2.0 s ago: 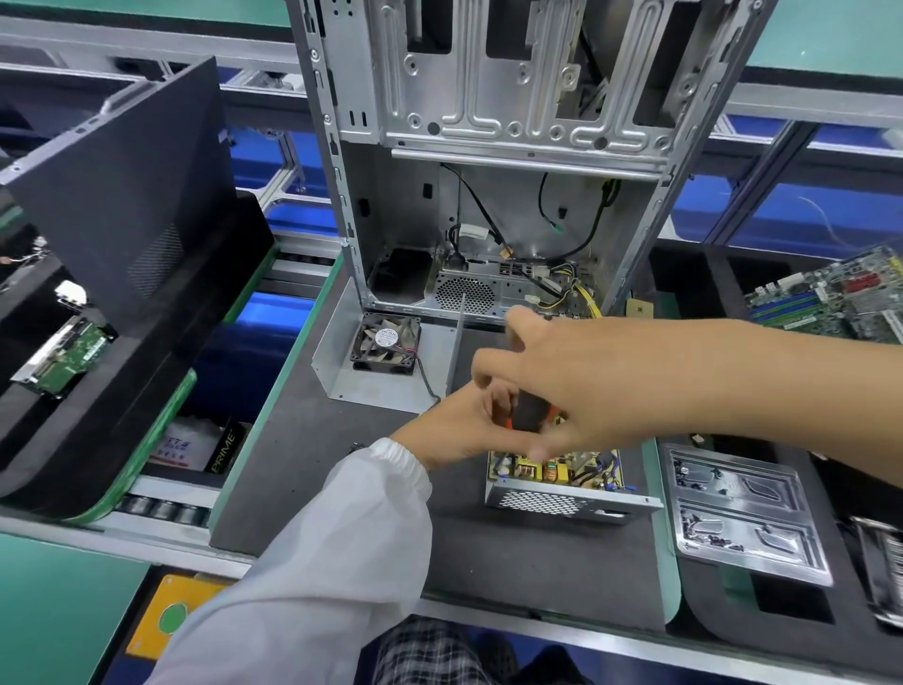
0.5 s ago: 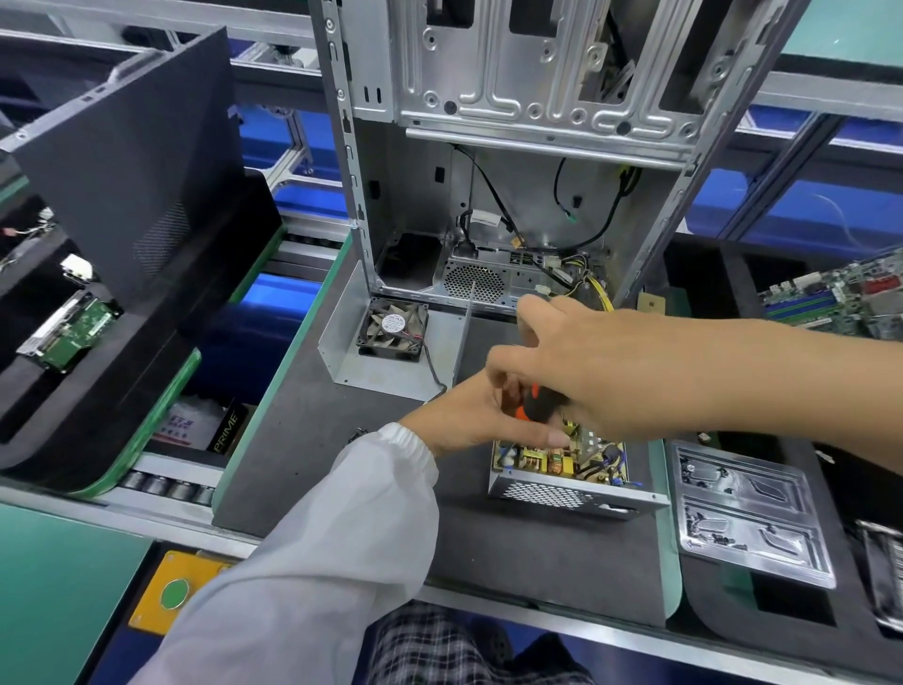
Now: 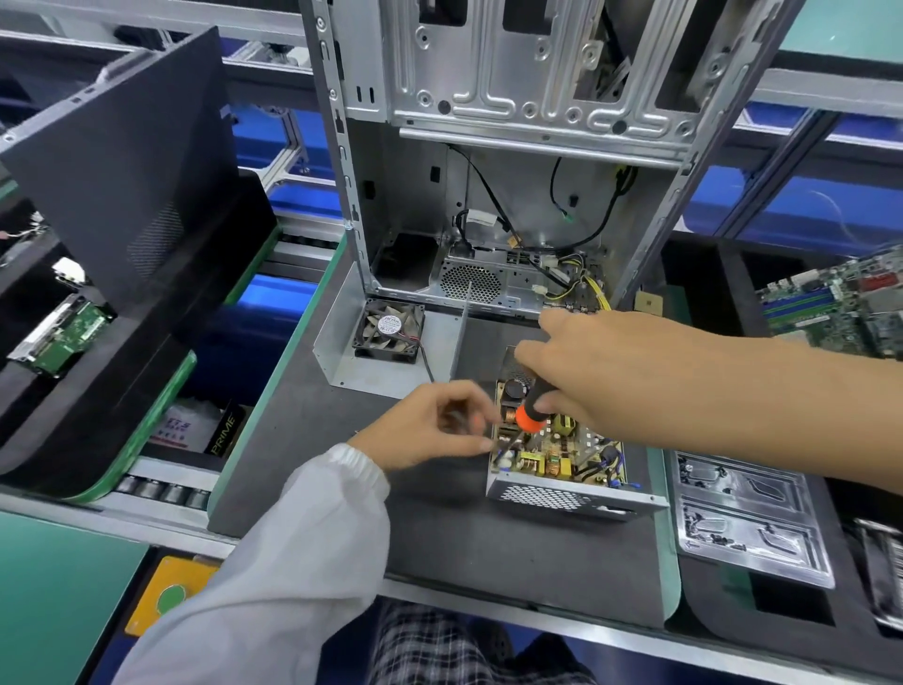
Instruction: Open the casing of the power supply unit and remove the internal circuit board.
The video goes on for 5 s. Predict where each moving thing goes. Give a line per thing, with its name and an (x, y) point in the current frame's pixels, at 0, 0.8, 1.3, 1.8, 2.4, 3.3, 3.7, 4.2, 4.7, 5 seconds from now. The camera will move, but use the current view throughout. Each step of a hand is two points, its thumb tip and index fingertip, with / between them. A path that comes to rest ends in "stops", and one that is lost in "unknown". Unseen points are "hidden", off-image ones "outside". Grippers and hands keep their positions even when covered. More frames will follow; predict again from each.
orange and black screwdriver: (532, 411) (573, 380) (607, 375) (759, 371) (697, 423) (645, 447) (631, 433) (665, 412) (644, 441) (653, 433)
left hand: (493, 446)/(499, 422) (491, 462)/(490, 453) (489, 466)/(494, 461) (487, 460)/(489, 455) (492, 405)/(508, 404) (636, 447)/(657, 450) (644, 462)/(600, 462) (644, 459)/(650, 447) (661, 481)/(664, 455) (656, 481)/(644, 454)
right hand: (535, 392)/(538, 366) (565, 366)/(588, 351) (597, 365)/(620, 354) (747, 371)/(775, 363) (686, 413)/(699, 395) (638, 427)/(656, 431) (639, 464)/(630, 409) (622, 442)/(668, 389) (625, 424)/(656, 414) (675, 484)/(660, 412)

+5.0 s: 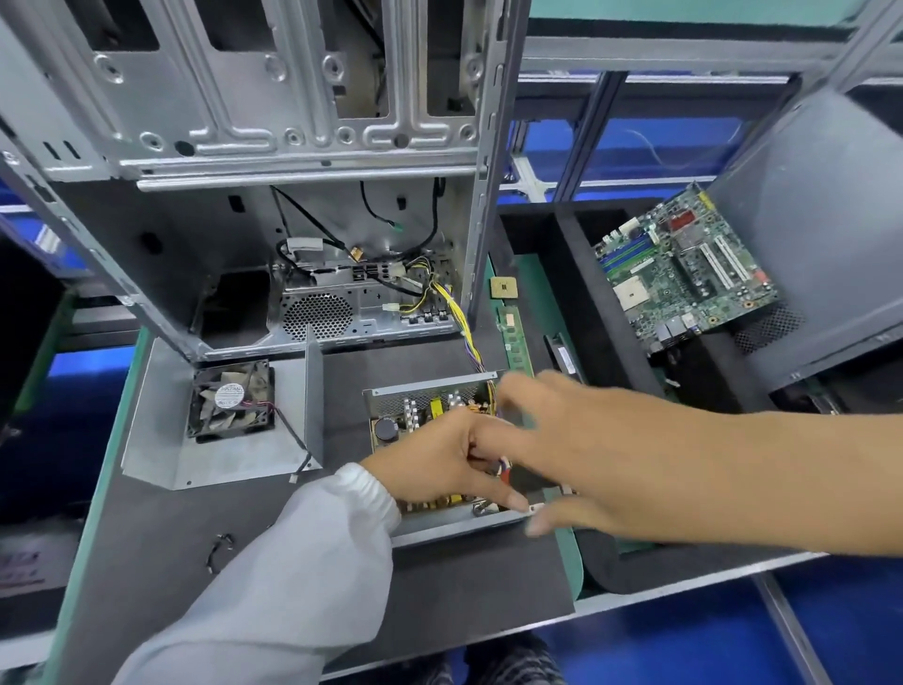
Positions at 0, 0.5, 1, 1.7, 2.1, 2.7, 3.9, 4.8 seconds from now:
orange and black screwdriver: (505, 469) (513, 450) (503, 458) (496, 464) (505, 464) (552, 390) (596, 422) (593, 430)
left hand: (528, 496)/(509, 479) (529, 504)/(505, 472) (517, 500)/(510, 485) (513, 499)/(509, 475) (522, 495)/(532, 464) (443, 461)/(454, 446) (484, 487)/(468, 504) (492, 482)/(481, 497)
right hand: (536, 512)/(504, 450) (474, 477)/(515, 413) (540, 461)/(483, 443) (507, 456)/(473, 430) (514, 453)/(480, 421) (530, 385)/(545, 377) (578, 417)/(590, 407) (575, 426)/(588, 416)

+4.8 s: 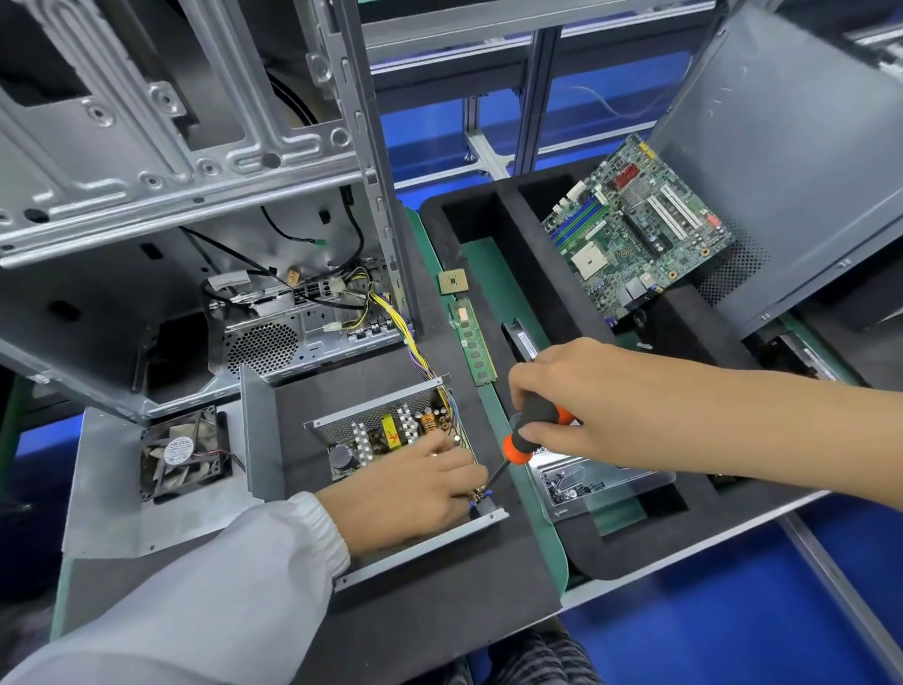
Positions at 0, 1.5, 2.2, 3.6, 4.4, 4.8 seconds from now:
orange and black screwdriver: (529, 429) hidden (495, 450) (496, 444) (491, 432) (504, 435)
left hand: (455, 492)/(445, 510) (492, 484)/(499, 480) (502, 474)/(504, 460) (508, 480)/(512, 454) (501, 474)/(510, 447) (519, 468)/(525, 438)
right hand: (509, 429)/(524, 415) (504, 455)/(471, 478) (475, 491)/(459, 432) (456, 465)/(480, 398) (472, 470)/(464, 383) (478, 477)/(463, 384)

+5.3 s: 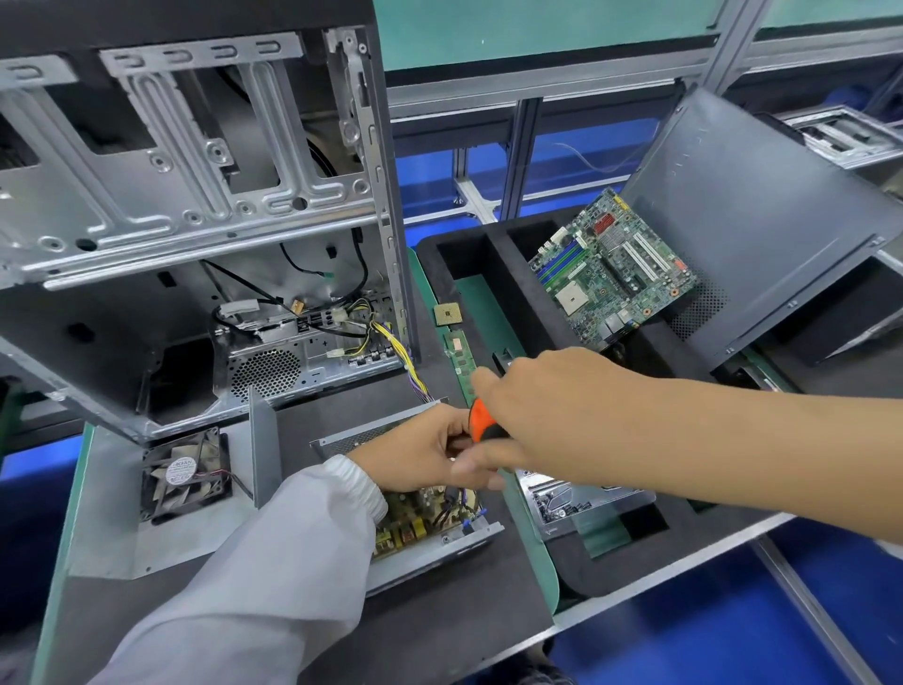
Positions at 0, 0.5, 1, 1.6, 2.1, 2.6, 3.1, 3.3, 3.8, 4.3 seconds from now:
orange and black screwdriver: (484, 424) (484, 439) (497, 461) (513, 438) (517, 339) (540, 312) (580, 336) (567, 344) (542, 370) (473, 385)
open power supply unit with circuit board and wires: (405, 496) (405, 496) (405, 496) (405, 496) (405, 496) (405, 496) (425, 486) (423, 497) (393, 528) (395, 531)
left hand: (511, 476)/(511, 464) (509, 483)/(519, 472) (507, 482)/(487, 463) (447, 429)/(461, 430) (450, 424)/(442, 445) (371, 367)/(394, 385) (460, 393)/(425, 424) (445, 403)/(414, 428) (390, 423)/(390, 444) (380, 428)/(416, 430)
right hand: (457, 455)/(490, 390) (452, 428)/(489, 405) (495, 477)/(465, 431) (498, 430)/(498, 407) (507, 318)/(520, 325) (538, 306)/(546, 295) (572, 342)/(576, 323) (558, 351)/(566, 332) (536, 380)/(540, 357) (452, 354)/(471, 365)

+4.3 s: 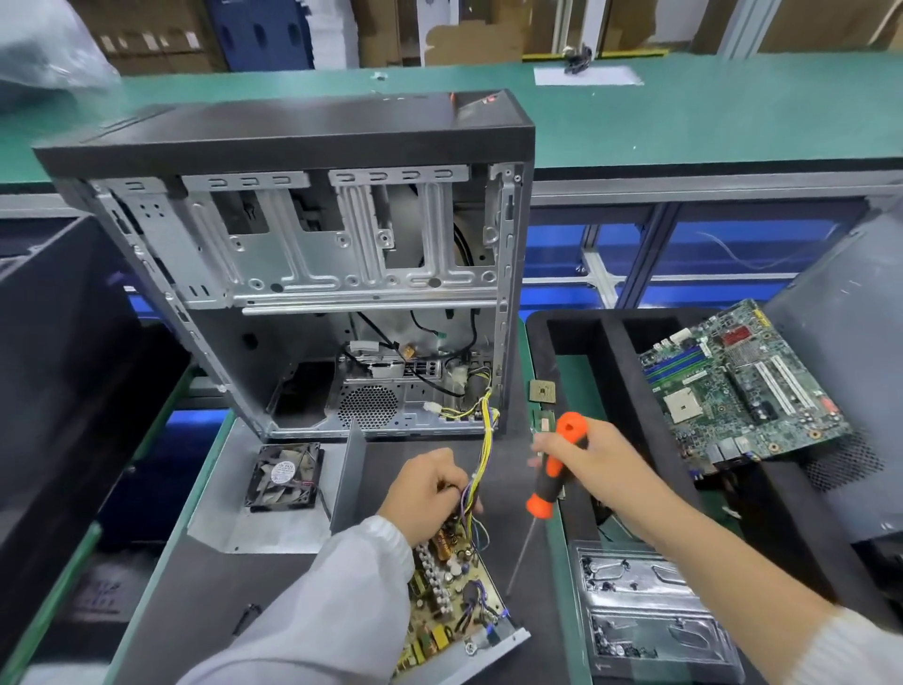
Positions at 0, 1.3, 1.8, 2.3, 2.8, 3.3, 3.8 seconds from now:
orange and black screwdriver: (550, 480) (451, 447) (565, 463) (546, 474) (536, 470) (540, 467) (528, 472)
left hand: (451, 492)/(484, 505) (451, 491)/(443, 512) (435, 484)/(439, 520) (427, 494)/(414, 519) stops
right hand: (536, 443)/(553, 460) (416, 459)/(422, 449) (533, 440)/(542, 445) (508, 461)/(516, 458) (501, 453)/(507, 452) (506, 449)/(512, 449) (491, 460)/(497, 455)

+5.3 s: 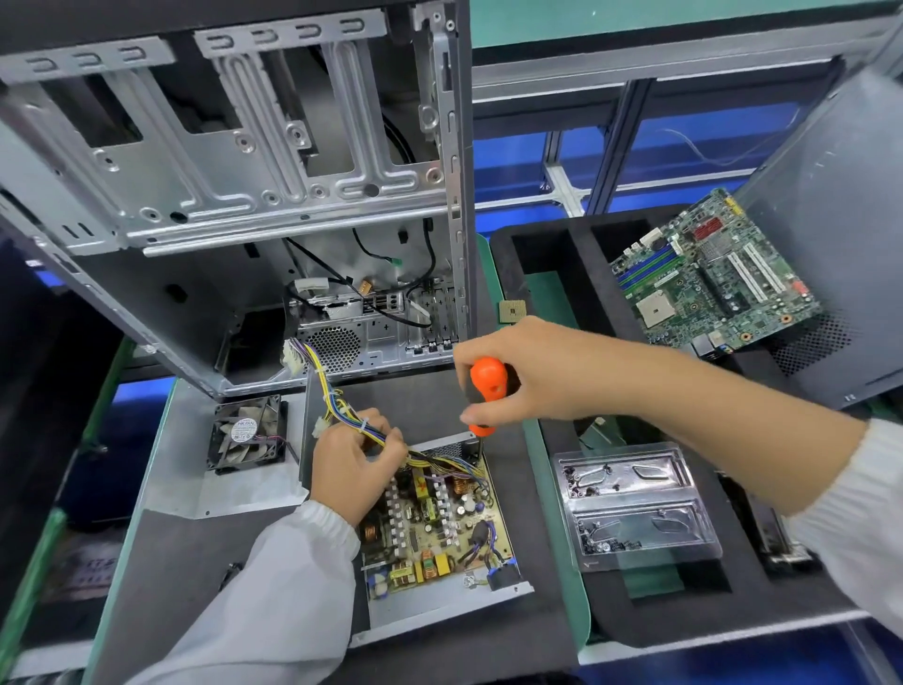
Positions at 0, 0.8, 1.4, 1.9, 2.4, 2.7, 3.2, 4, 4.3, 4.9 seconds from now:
orange and black screwdriver: (487, 395) (485, 423) (491, 419) (480, 412) (485, 408) (482, 405) (487, 420) (482, 416) stops
left hand: (394, 428)/(379, 456) (393, 429)/(381, 462) (388, 415)/(367, 459) (384, 384)/(375, 458) (478, 404)/(455, 412) (490, 409)/(480, 394) (501, 419)/(497, 410) (492, 429)/(461, 440) (517, 426)/(498, 399) (499, 419)/(475, 402)
right hand: (458, 418)/(480, 391) (455, 379)/(499, 378) (445, 387)/(484, 376) (480, 407)/(457, 397) (481, 406)/(428, 391) (438, 378)/(466, 335) (438, 380)/(459, 354) (494, 405)/(443, 405) (446, 386)/(466, 365) (459, 386)/(449, 371)

